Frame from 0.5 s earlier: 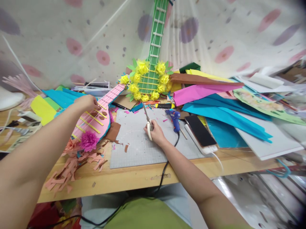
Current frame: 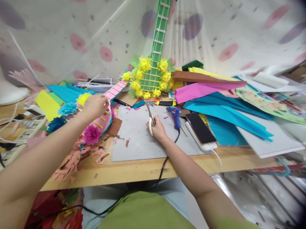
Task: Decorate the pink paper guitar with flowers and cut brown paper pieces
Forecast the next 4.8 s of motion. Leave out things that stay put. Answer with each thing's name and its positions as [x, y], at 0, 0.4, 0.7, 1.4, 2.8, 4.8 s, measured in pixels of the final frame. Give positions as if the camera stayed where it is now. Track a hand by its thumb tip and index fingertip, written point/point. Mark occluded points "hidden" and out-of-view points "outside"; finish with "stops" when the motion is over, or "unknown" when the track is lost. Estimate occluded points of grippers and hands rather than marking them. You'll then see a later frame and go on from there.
white-handled scissors: [151, 119] [153, 118] [152, 119] [153, 121] [161, 125] [161, 125]
brown paper piece: [115, 127] [115, 127] [120, 125] [117, 125] [134, 120] hidden
left hand: [108, 105]/[107, 106] [119, 127]/[118, 121] [119, 121]/[119, 120] [115, 131]/[115, 127] [141, 119]/[135, 111] [145, 125]/[141, 117]
right hand: [148, 124]/[151, 122] [153, 124]/[155, 120] [152, 124]/[154, 121] [155, 124]/[158, 118] [139, 123]/[137, 116] unknown

